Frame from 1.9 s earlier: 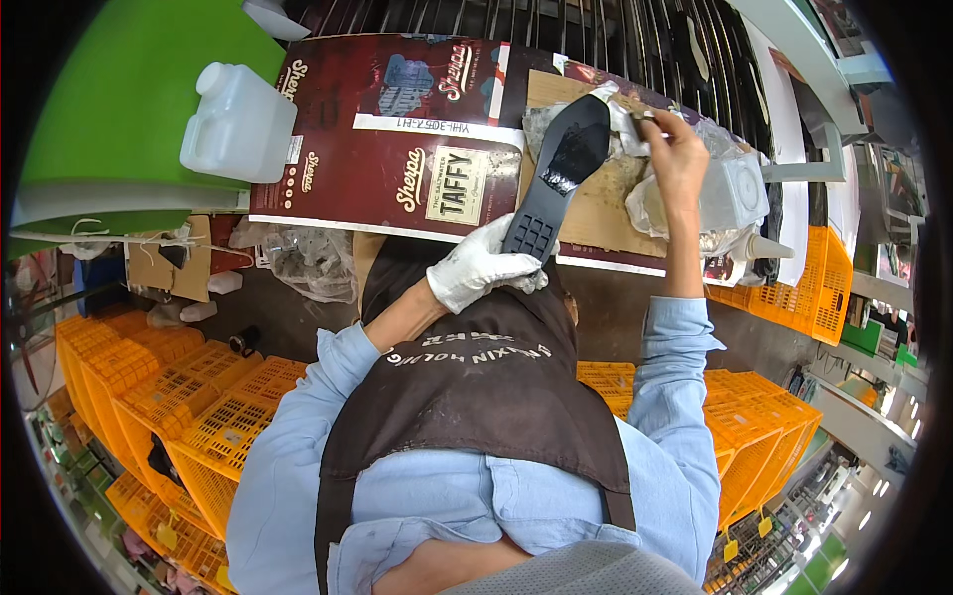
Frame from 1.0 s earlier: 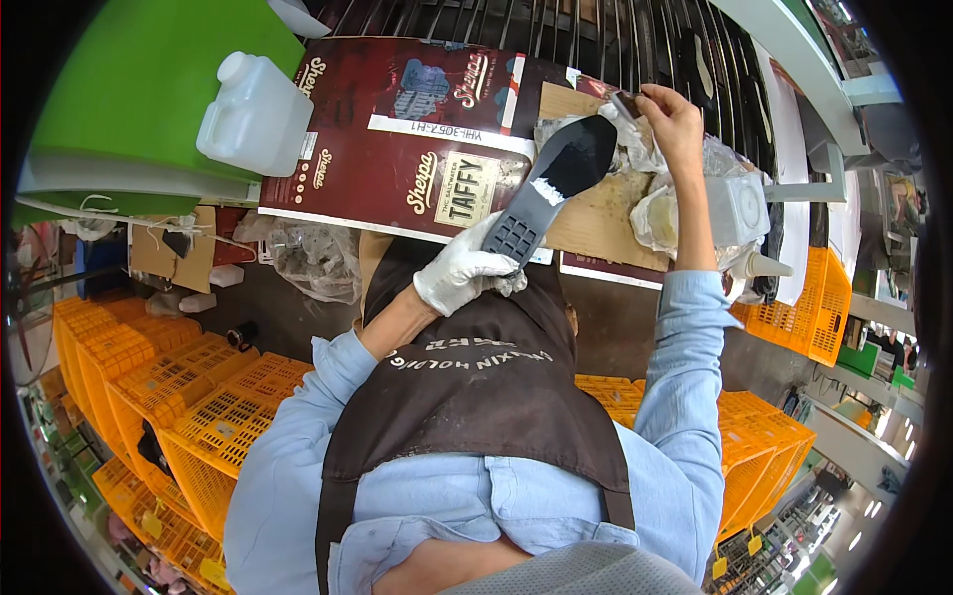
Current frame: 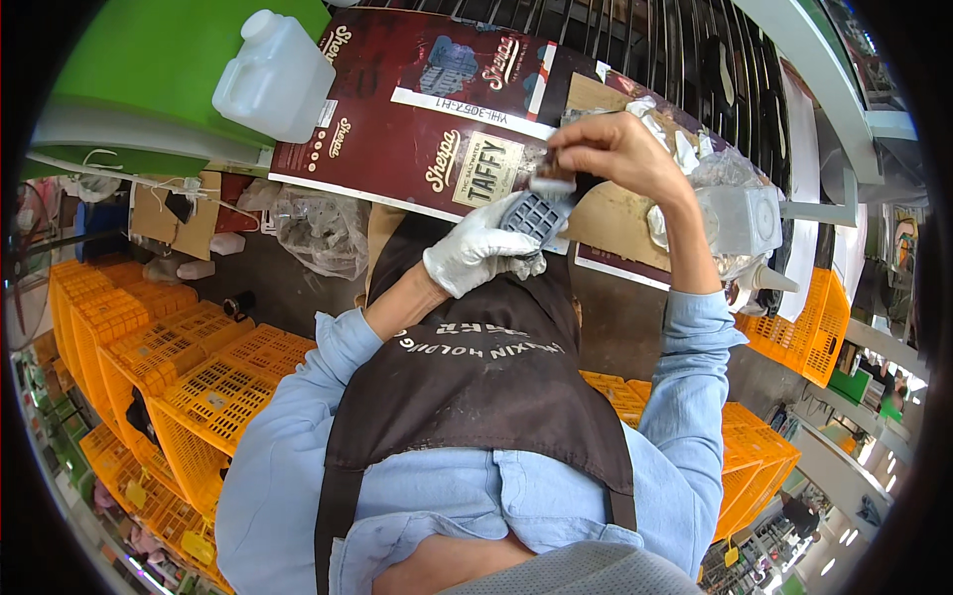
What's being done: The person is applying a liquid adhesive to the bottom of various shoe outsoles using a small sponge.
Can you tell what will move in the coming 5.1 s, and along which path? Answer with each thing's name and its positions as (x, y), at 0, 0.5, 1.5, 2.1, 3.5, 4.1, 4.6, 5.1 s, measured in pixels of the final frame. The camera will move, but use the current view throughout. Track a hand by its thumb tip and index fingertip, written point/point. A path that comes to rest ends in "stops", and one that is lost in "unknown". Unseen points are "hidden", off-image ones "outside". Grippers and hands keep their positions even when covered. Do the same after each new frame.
black shoe outsole with grid heel: (560, 193) (546, 202) (576, 175) (579, 180) (596, 178) (591, 179) (576, 181) (571, 175)
small sponge applicator with clip handle: (552, 176) (538, 192) (578, 173) (550, 270) (574, 198) (667, 139) (635, 117) (618, 106)
left hand: (532, 243)/(552, 206) (536, 252)/(551, 212) (490, 171)/(556, 185) (496, 168)/(570, 184) (521, 186)/(580, 207) (535, 203)/(574, 216) (508, 200)/(539, 193) (482, 201)/(525, 196)
right hand: (572, 161)/(561, 146) (556, 168)/(542, 152) (598, 194)/(598, 171) (575, 271)/(575, 254) (602, 203)/(610, 185) (680, 134)/(690, 127) (659, 114)/(663, 104) (630, 103)/(627, 90)

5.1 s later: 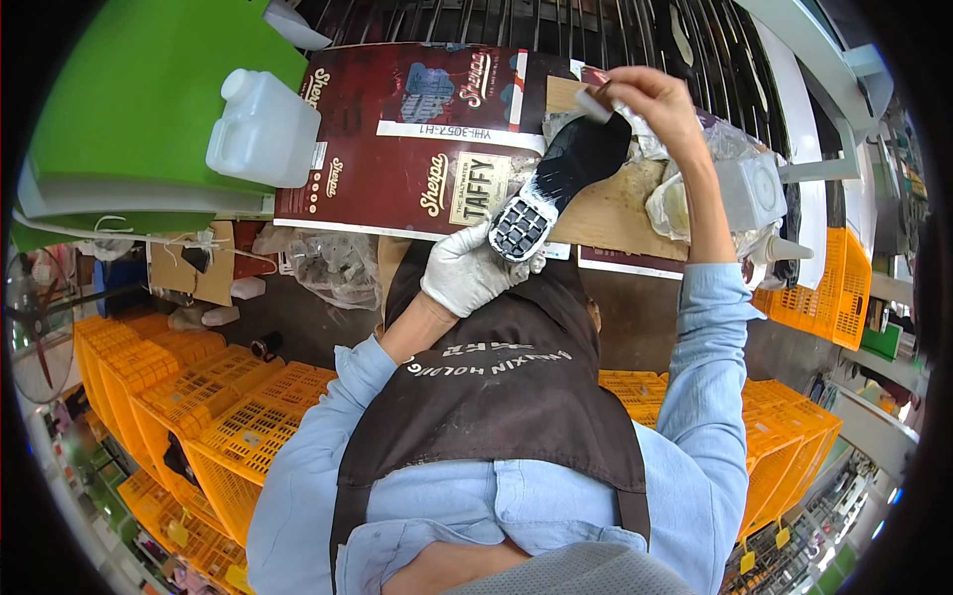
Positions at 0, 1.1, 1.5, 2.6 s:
small sponge applicator with clip handle: (596, 101) (542, 107) (545, 242) (588, 241)
left hand: (475, 219)/(517, 208) (474, 211)/(519, 197) (484, 211)/(530, 199) (511, 220)/(553, 218)
right hand: (606, 96)/(602, 83) (552, 106)/(547, 85) (580, 259)/(569, 240) (604, 264)/(633, 231)

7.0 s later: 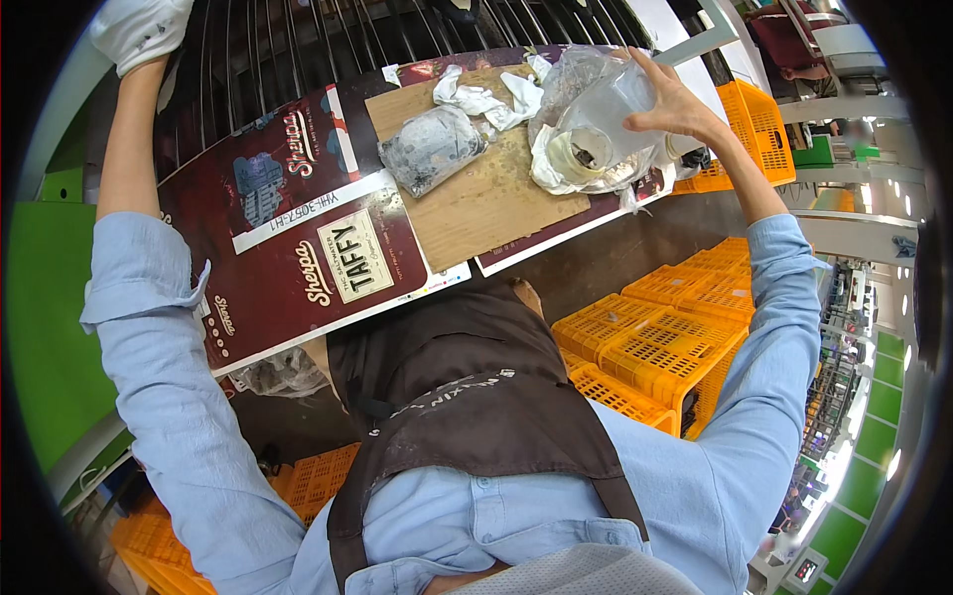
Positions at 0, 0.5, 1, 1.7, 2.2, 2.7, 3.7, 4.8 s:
right hand: (632, 123)/(631, 48) (629, 120)/(630, 49) (619, 124)/(626, 53) (609, 129)/(627, 56) (622, 129)/(621, 84) (447, 298)/(473, 268) (452, 289)/(469, 253) (529, 318)/(568, 318)

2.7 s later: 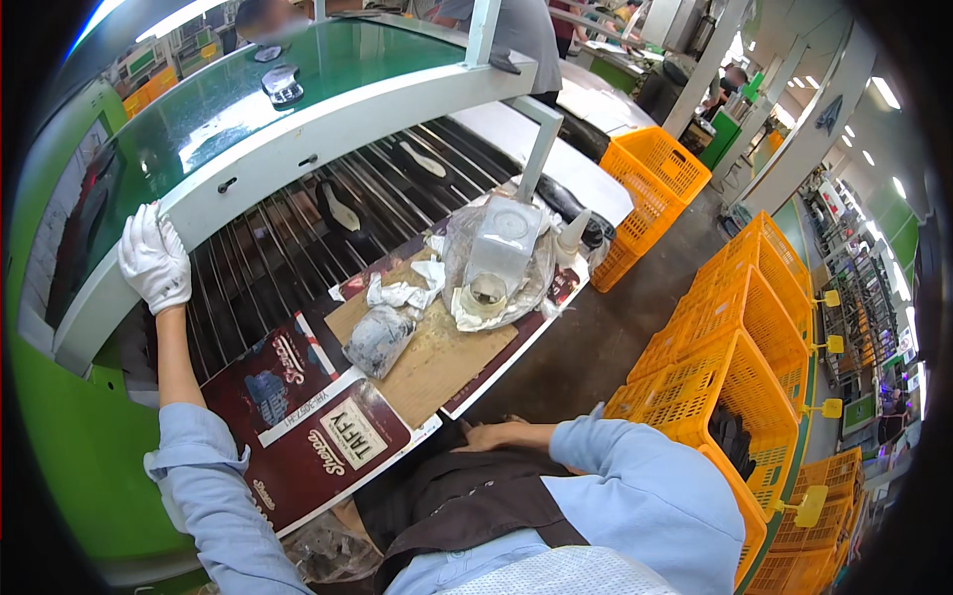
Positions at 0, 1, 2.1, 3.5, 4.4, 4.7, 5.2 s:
stack of black shoe outsoles: hidden hidden hidden (700, 404) (703, 420) (703, 411) (703, 426)
left hand: (164, 216)/(154, 196) (209, 221)/(156, 196) (141, 199)/(140, 201) (423, 474)/(417, 469) (358, 480)/(353, 484) (352, 477)/(345, 481) (348, 475)/(337, 477)
right hand: (447, 451)/(465, 422) (450, 443)/(457, 411) (523, 440)/(562, 426) (680, 400)/(704, 406) (710, 405)/(713, 413) (683, 399)/(704, 399) (707, 409)/(712, 420)

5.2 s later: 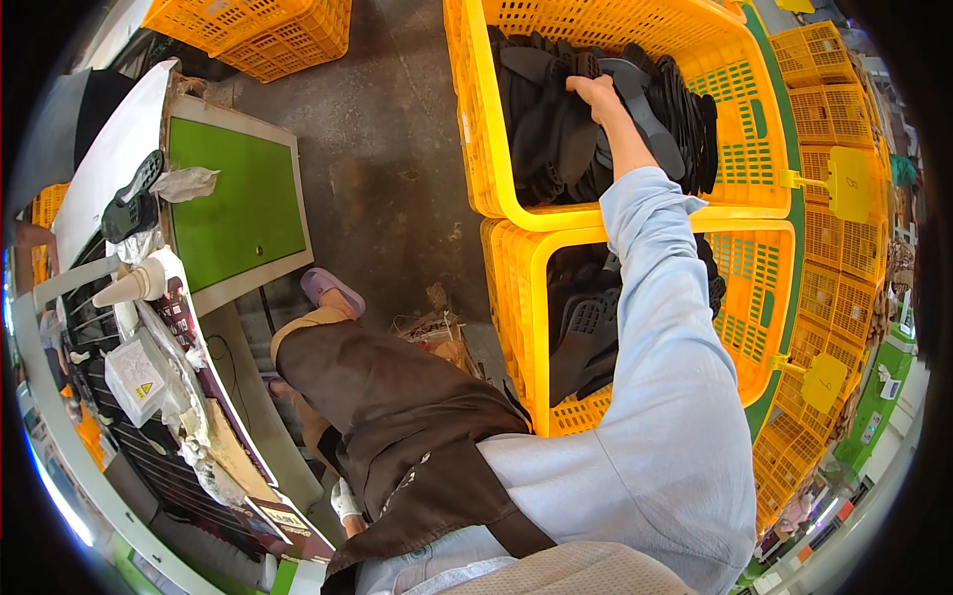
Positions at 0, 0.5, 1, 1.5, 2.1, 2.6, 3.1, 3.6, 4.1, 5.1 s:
stack of black shoe outsoles: (578, 104) (558, 109) (574, 95) (574, 80) (571, 63) (550, 72) (557, 62) (653, 88) (548, 287) (351, 560)
left hand: (341, 478)/(343, 477) (339, 476)/(342, 476) (340, 477)/(343, 476) (339, 482)/(342, 482) (338, 476)/(341, 478) (313, 394)/(317, 396) (295, 370)/(301, 371) (304, 437)/(316, 431) (359, 487)/(365, 486) (354, 578)/(342, 568)
right hand: (561, 82)/(590, 81) (528, 97)/(583, 80) (587, 54)/(600, 63) (601, 53)/(592, 67) (588, 60)/(586, 58) (560, 67)/(559, 74) (578, 59)/(567, 63) (647, 80)/(636, 72) (172, 291)/(175, 281) (403, 544)/(396, 541)

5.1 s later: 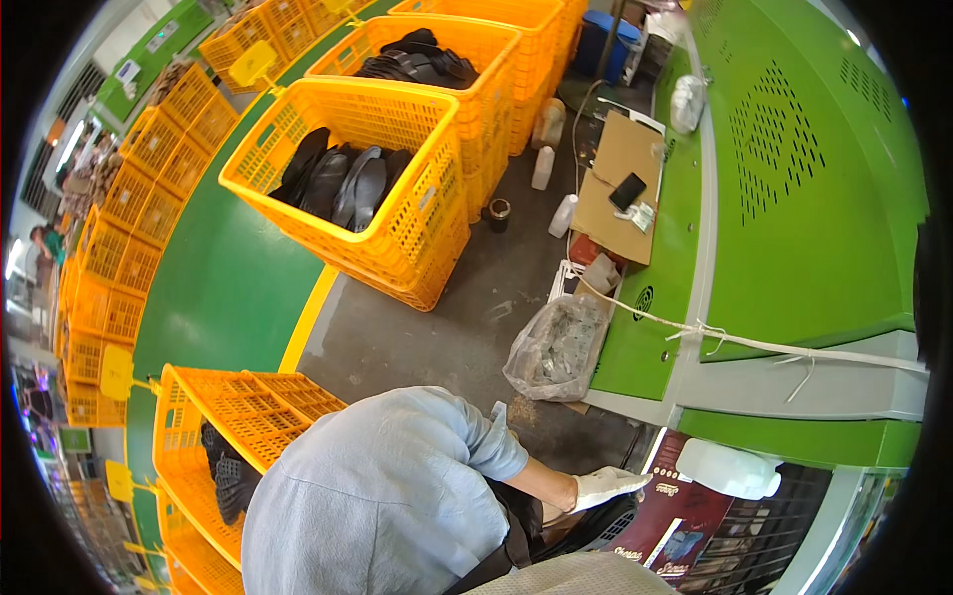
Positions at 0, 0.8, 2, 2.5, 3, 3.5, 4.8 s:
stack of black shoe outsoles: (599, 524) (582, 569) (528, 563) (705, 533) (683, 515) (684, 528) (673, 544)
left hand: (650, 475)/(640, 500) (636, 581)/(644, 568) (500, 559)/(519, 537) (672, 543)/(686, 509) (660, 521)/(679, 494) (678, 538)/(677, 524) (657, 552)/(679, 525)
right hand: (541, 476)/(562, 460) (543, 548)/(578, 528) (544, 587)/(565, 570) outside/(555, 590) outside outside outside

